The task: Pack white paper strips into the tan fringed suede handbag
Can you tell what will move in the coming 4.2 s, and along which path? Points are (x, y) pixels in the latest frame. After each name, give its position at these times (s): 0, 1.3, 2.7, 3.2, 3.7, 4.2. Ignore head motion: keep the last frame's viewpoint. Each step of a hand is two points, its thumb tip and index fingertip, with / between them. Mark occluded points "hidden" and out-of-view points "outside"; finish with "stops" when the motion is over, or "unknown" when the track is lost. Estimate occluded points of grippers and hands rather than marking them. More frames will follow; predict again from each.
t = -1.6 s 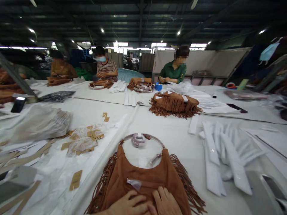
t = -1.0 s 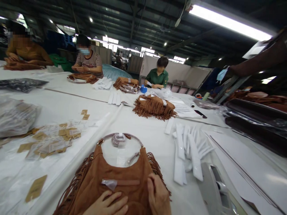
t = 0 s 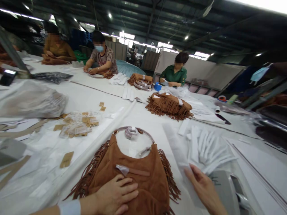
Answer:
tan fringed suede handbag: (132, 179) (126, 182) (127, 183) (127, 181) (127, 184) (127, 179)
folded white padding strip: hidden (113, 194) (131, 194) (129, 188) stops
left hand: (126, 208)/(139, 193) outside/(137, 202) (127, 201)/(130, 193) (128, 190)/(127, 193) (131, 190)/(131, 189) (126, 195)/(131, 191)

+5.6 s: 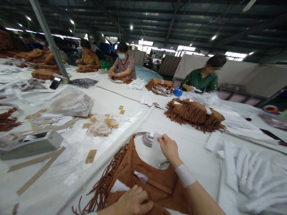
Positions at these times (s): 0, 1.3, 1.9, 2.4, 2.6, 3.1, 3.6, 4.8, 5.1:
tan fringed suede handbag: (146, 185) (148, 199) (147, 196) (144, 195) (145, 200) (146, 202) (145, 205) (149, 209) (148, 206)
folded white padding strip: (146, 200) (152, 210) (151, 204) (150, 204) (150, 206) (151, 212) stops
long translucent paper strip: (157, 145) (150, 191) (148, 199) (147, 201) (147, 206) (145, 214) outside outside outside
left hand: (148, 209)/(150, 203) outside/(150, 212) outside outside outside outside outside outside outside
right hand: (159, 138)/(160, 141) outside (153, 159)/(153, 152) (146, 156)/(146, 152) (148, 160)/(147, 154) outside outside outside outside

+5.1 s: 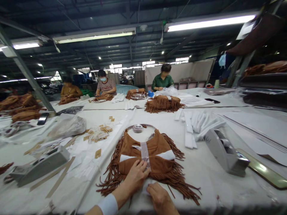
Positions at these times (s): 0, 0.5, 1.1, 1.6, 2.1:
long translucent paper strip: (146, 168) (146, 165) (144, 161) (144, 155) (144, 153)
left hand: (147, 174)/(150, 169) (148, 174)/(150, 168) (147, 180)/(149, 169) (145, 171)/(143, 155) (145, 167)/(140, 152)
right hand: (154, 191)/(147, 194) (153, 193)/(145, 195) (149, 180)/(143, 181) (147, 158)/(144, 160) (144, 150)/(144, 154)

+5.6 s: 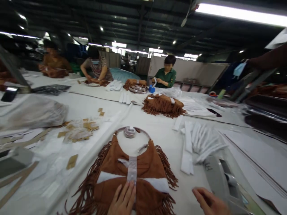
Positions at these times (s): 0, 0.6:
left hand: (133, 204)/(136, 187) (132, 195)/(134, 184)
right hand: (184, 186)/(183, 188) (125, 165)/(130, 165)

